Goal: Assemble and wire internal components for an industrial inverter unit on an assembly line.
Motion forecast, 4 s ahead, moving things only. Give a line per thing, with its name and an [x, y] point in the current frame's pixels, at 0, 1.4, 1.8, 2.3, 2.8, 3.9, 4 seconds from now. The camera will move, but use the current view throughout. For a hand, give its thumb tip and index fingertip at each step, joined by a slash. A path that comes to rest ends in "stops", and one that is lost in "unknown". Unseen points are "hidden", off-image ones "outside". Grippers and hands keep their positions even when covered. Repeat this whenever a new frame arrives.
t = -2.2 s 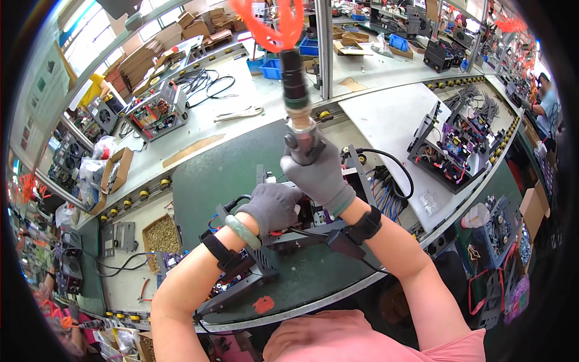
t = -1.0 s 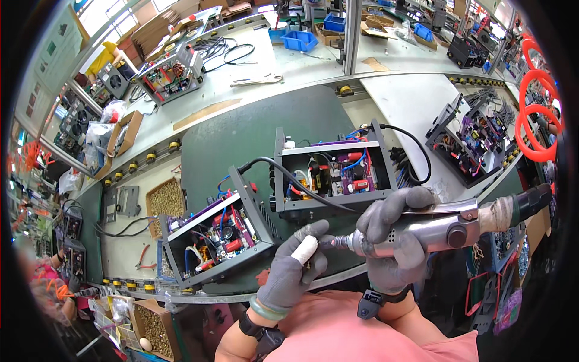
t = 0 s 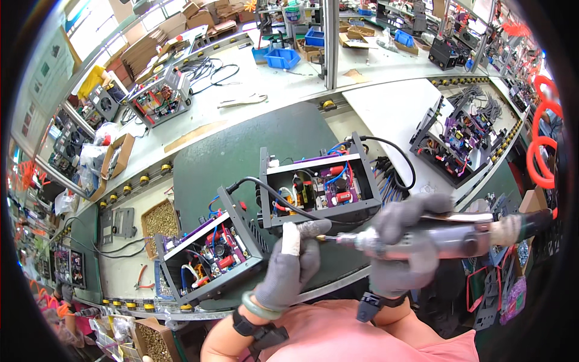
silver pneumatic screwdriver with orange hose: [450, 239] [451, 209] [432, 181] [394, 174] [369, 186] [376, 141] [371, 147]
black power cable: [294, 209] [331, 195] [156, 296] stops
small brass screw: [322, 238] [333, 228] [323, 207] hidden hidden hidden hidden
left hand: [299, 225]/[325, 225] [320, 211]/[321, 204] [307, 203]/[296, 201] [296, 212]/[293, 211] [301, 212]/[300, 213] [228, 243]/[226, 228] [202, 256]/[198, 238]
right hand: [422, 241]/[439, 189] [419, 216]/[429, 169] [390, 188]/[402, 150] [337, 185]/[346, 157] [321, 192]/[319, 176] [342, 154]/[339, 134] [346, 155]/[341, 126]

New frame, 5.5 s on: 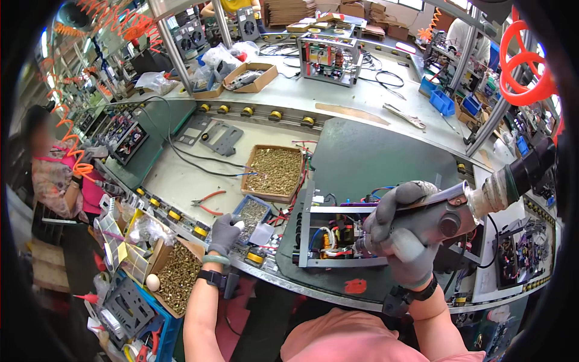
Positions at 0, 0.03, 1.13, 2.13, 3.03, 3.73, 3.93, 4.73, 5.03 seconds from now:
silver pneumatic screwdriver with orange hose: [443, 215] [442, 214] [449, 226] [337, 140] [306, 140] [423, 167] [439, 189] [521, 255] [526, 258]
small silver screw: hidden hidden hidden hidden hidden hidden hidden [385, 251] [397, 251]
left hand: [240, 224]/[238, 220] [240, 224]/[237, 221] [310, 253]/[314, 247] [317, 235]/[316, 229] [315, 234]/[315, 226] [249, 216]/[254, 217] [250, 220]/[256, 222] [381, 249]/[388, 250] [392, 248]/[399, 248]
right hand: [389, 245]/[401, 190] [388, 244]/[398, 189] [402, 255]/[401, 181] [304, 162]/[305, 140] [279, 169]/[285, 157] [349, 193]/[353, 133] [381, 215]/[387, 158] [498, 273]/[521, 207] [500, 282]/[528, 225]

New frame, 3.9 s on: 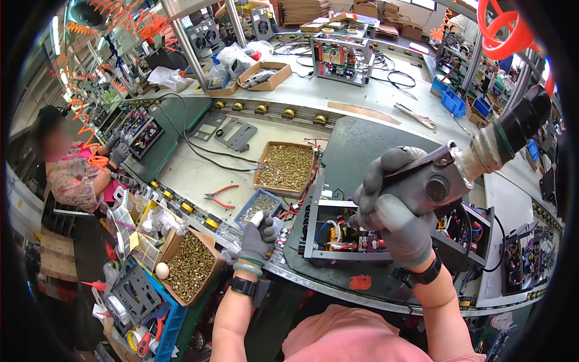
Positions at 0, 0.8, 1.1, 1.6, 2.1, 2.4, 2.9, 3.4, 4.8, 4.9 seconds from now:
silver pneumatic screwdriver with orange hose: [436, 181] [521, 253] [527, 256] [514, 243] [504, 165] [488, 152] [474, 142] [473, 134] [536, 261] [524, 272]
small silver screw: hidden [387, 245] [400, 245] hidden hidden hidden hidden hidden hidden hidden
left hand: [260, 214]/[266, 216] [383, 243]/[390, 244] [394, 242]/[402, 243] [389, 240]/[395, 233] [268, 193]/[260, 193] [421, 209]/[419, 194] [436, 214]/[426, 191] [436, 214]/[431, 188] [440, 218]/[436, 197] [437, 243]/[443, 220]
right hand: [379, 204]/[386, 151] [496, 270]/[521, 203] [498, 281]/[528, 221] [505, 243]/[510, 204] [482, 163]/[489, 146] [466, 153]/[473, 139] [454, 148]/[456, 138] [455, 144]/[454, 136] [518, 252]/[530, 229] [503, 271]/[516, 249]

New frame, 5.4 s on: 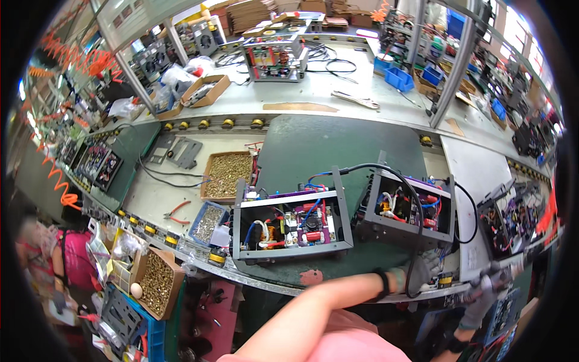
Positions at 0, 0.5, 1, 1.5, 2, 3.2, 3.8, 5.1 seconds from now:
silver pneumatic screwdriver with orange hose: [498, 279] [497, 285] [471, 267] [464, 256] [468, 265] [443, 245] [426, 230] [411, 212]
green conveyor pallet: [344, 176] [320, 178] [221, 174] [141, 134] stops
open grey inverter chassis: [291, 222] [267, 219] [167, 198] [127, 186] stops
open grey inverter chassis: [409, 208] [393, 208] [257, 194] [184, 179] stops
black power cable: [420, 215] [420, 215] [420, 215] [262, 199] [201, 85] [157, 180] [140, 190] [174, 210]
black power cable: [475, 213] [475, 213] [475, 213] [300, 198] [228, 88] [163, 148] [167, 150] [236, 161]
left hand: [427, 280]/[438, 267] [421, 274]/[427, 266] [316, 276]/[322, 261] [279, 195]/[291, 192] [187, 98]/[200, 94] [165, 168]/[159, 167] [169, 172]/[164, 161] [157, 190]/[155, 188]
right hand: [484, 280]/[496, 264] [478, 289]/[491, 270] [460, 266]/[468, 251] [445, 259]/[452, 246] [450, 267]/[456, 254] [419, 252]/[427, 233] [406, 239]/[412, 228] [387, 231]/[394, 207]

